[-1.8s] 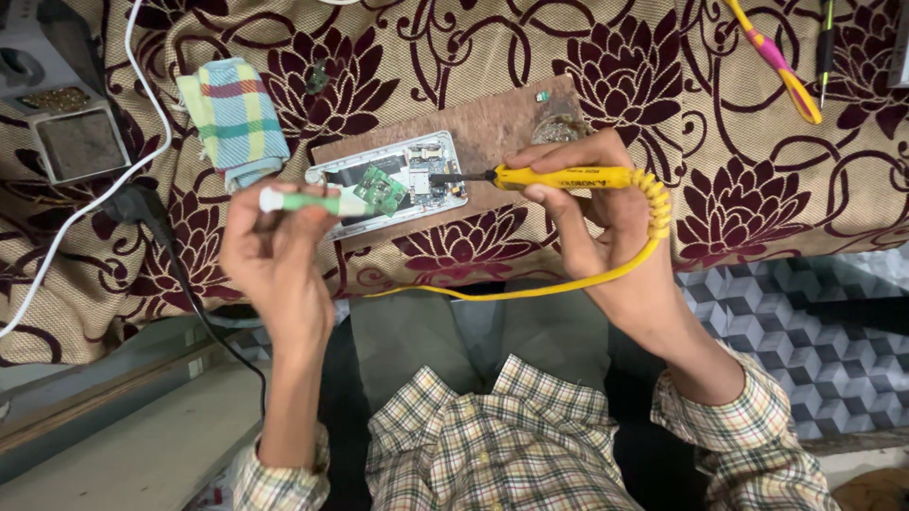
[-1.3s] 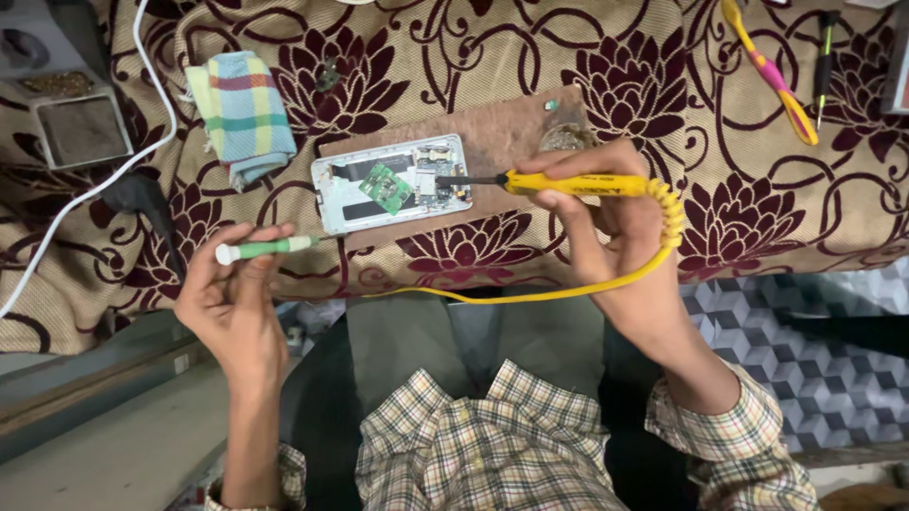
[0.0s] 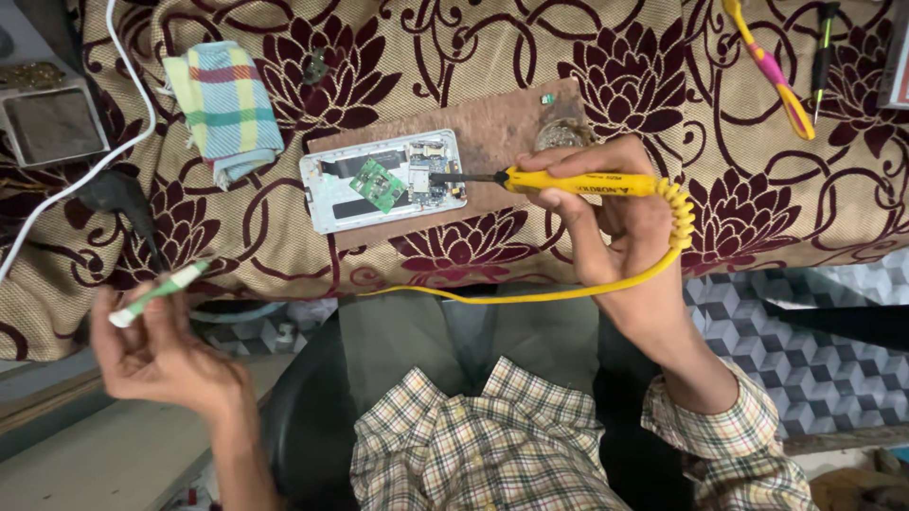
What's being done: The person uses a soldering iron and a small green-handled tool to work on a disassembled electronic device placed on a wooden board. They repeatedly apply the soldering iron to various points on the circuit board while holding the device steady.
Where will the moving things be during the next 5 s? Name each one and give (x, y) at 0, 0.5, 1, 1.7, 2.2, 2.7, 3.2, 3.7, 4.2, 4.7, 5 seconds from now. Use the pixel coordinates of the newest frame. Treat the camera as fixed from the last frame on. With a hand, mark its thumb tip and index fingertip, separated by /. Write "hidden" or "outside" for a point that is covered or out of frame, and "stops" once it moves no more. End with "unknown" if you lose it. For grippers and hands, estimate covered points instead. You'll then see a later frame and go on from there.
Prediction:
yellow soldering iron: (560, 182) (559, 183) (561, 178) (560, 179) (559, 178) (558, 180) (558, 180) (560, 182) (736, 142) (672, 147) (671, 143)
green screwdriver with white cap: (166, 287) (298, 210) (317, 201) (343, 200) (354, 190) (362, 190) (366, 184) (375, 185) (369, 193) stops
left hand: (148, 294)/(105, 284) (282, 214)/(248, 189) (298, 203)/(268, 161) (324, 198)/(316, 158) (336, 194)/(328, 155) (346, 191)/(340, 156) (351, 184)/(338, 139) (360, 181)/(378, 169) (354, 193)/(372, 173) (360, 193)/(375, 172) (364, 192)/(376, 172)
right hand: (556, 188)/(561, 168) (551, 190)/(559, 170) (551, 193)/(562, 169) (545, 191)/(553, 170) (542, 200)/(556, 173) (537, 205)/(553, 174) (538, 202)/(557, 167) (551, 205)/(562, 171) (709, 132)/(739, 118) (652, 148)/(676, 127) (657, 146)/(681, 126)

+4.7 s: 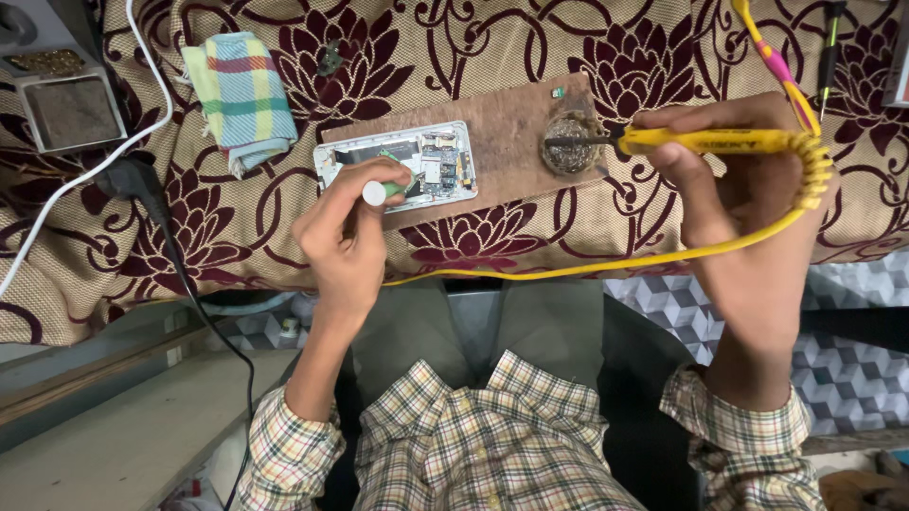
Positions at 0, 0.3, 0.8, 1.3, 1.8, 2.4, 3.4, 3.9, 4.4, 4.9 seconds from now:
yellow soldering iron: (686, 142) (685, 138) (606, 164) (566, 169) (549, 176) (562, 162) (559, 160) (565, 168) stops
green screwdriver with white cap: (389, 190) (392, 189) (383, 186) (386, 188) (406, 198) (405, 182) (429, 180) (430, 194) (413, 175) (406, 171)
left hand: (379, 186)/(395, 166) (383, 186)/(396, 166) (372, 183)/(388, 168) (376, 184)/(389, 166) (382, 203)/(408, 180) (391, 187)/(409, 161) (412, 194)/(427, 175) (409, 204)/(423, 190) (397, 179)/(404, 168) (395, 174)/(397, 164)
right hand: (667, 142)/(691, 123) (671, 141)/(695, 122) (601, 171)/(618, 154) (561, 181)/(580, 169) (541, 185)/(554, 166) (555, 170)/(566, 153) (556, 166)/(570, 144) (559, 185)/(568, 154) stops

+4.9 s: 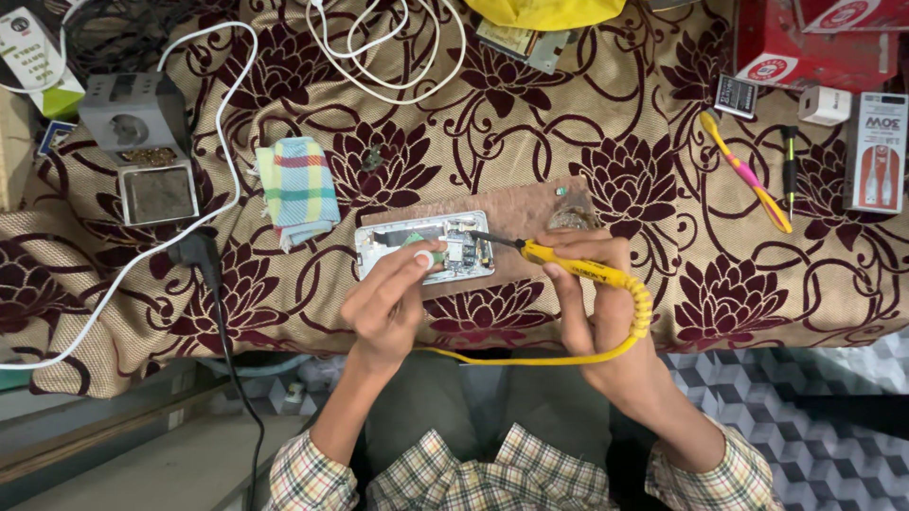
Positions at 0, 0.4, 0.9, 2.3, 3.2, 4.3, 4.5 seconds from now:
yellow soldering iron: (557, 260) (556, 260) (553, 259) (550, 261) (673, 232) (650, 224) (657, 237)
green screwdriver with white cap: (428, 258) (439, 263) (436, 261) (449, 266) (444, 262) stops
left hand: (418, 261)/(422, 253) (419, 269)/(434, 260) (424, 266)/(432, 258) (435, 274)/(447, 262) (429, 269)/(443, 257) (428, 272)/(439, 262) (426, 271)/(434, 262)
right hand: (555, 274)/(559, 251) (553, 272)/(560, 252) (553, 275)/(556, 252) (546, 270)/(551, 252) (660, 225)/(669, 222) (643, 220)/(649, 209) (651, 236)/(667, 225)

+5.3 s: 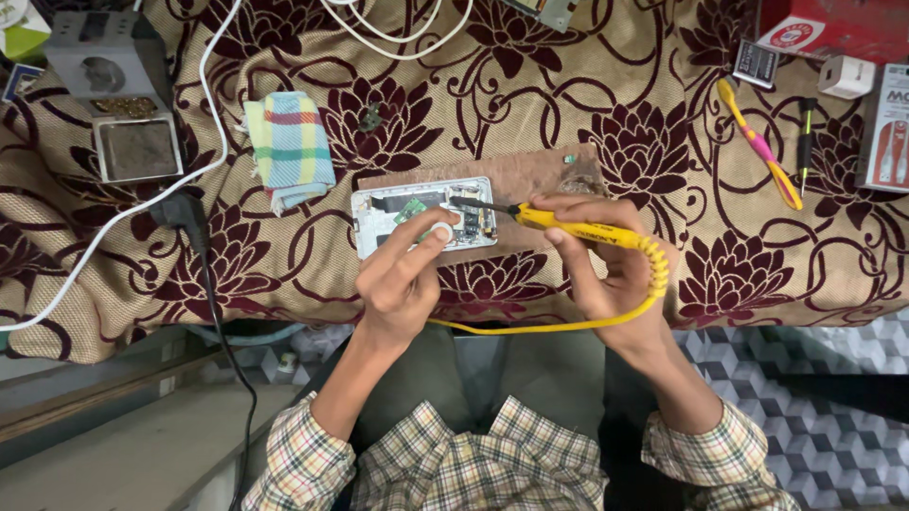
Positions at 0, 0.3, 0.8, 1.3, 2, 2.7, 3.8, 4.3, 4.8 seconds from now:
left hand: (426, 238)/(440, 228) (429, 239)/(440, 228) (424, 237)/(435, 227) (422, 237)/(435, 228) (423, 229)/(428, 223) (424, 229)/(424, 224) (422, 230)/(416, 225) (420, 227)/(415, 222) (422, 231)/(424, 226)

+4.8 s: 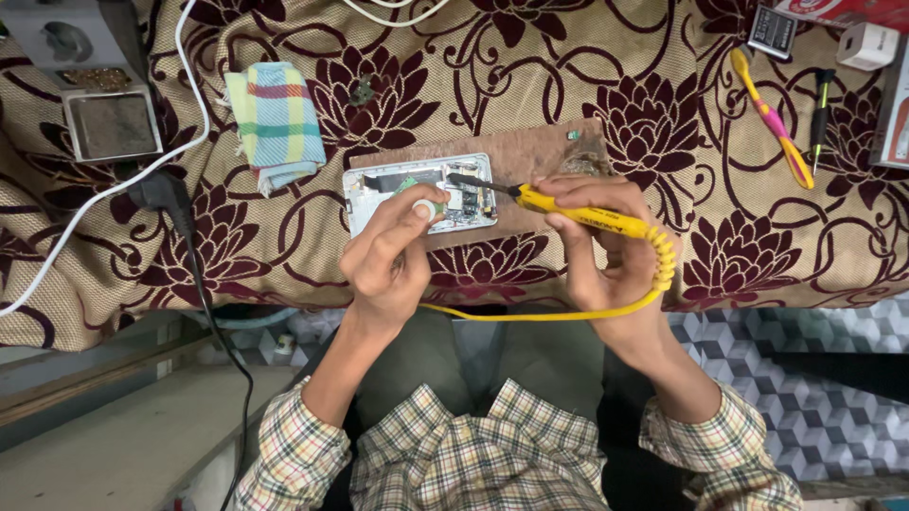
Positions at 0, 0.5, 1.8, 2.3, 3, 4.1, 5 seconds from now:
yellow soldering iron: (561, 210) (559, 210) (559, 209) (556, 207) (555, 208) (687, 203) (709, 189)
right hand: (556, 220)/(566, 197) (555, 218)/(561, 198) (549, 220)/(560, 197) (549, 217)/(559, 195) (547, 217)/(558, 195) (667, 202)/(692, 188) (697, 185)/(709, 172)

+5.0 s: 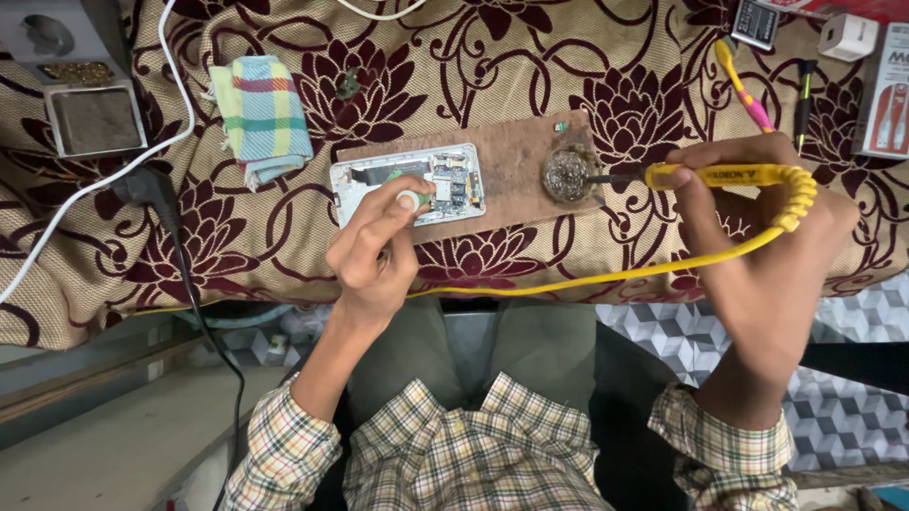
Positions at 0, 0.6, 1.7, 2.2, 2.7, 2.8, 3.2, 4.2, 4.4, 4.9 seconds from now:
yellow soldering iron: (696, 175) (694, 175) (691, 181) (745, 179) (580, 202) (572, 196) (567, 187) (583, 137) stops
right hand: (684, 171)/(696, 157) (684, 173)/(693, 158) (677, 175)/(688, 160) (729, 166)/(745, 163) (568, 198)/(582, 185) (563, 197)/(578, 188) (559, 191)/(574, 182) (587, 140)/(603, 122) stops

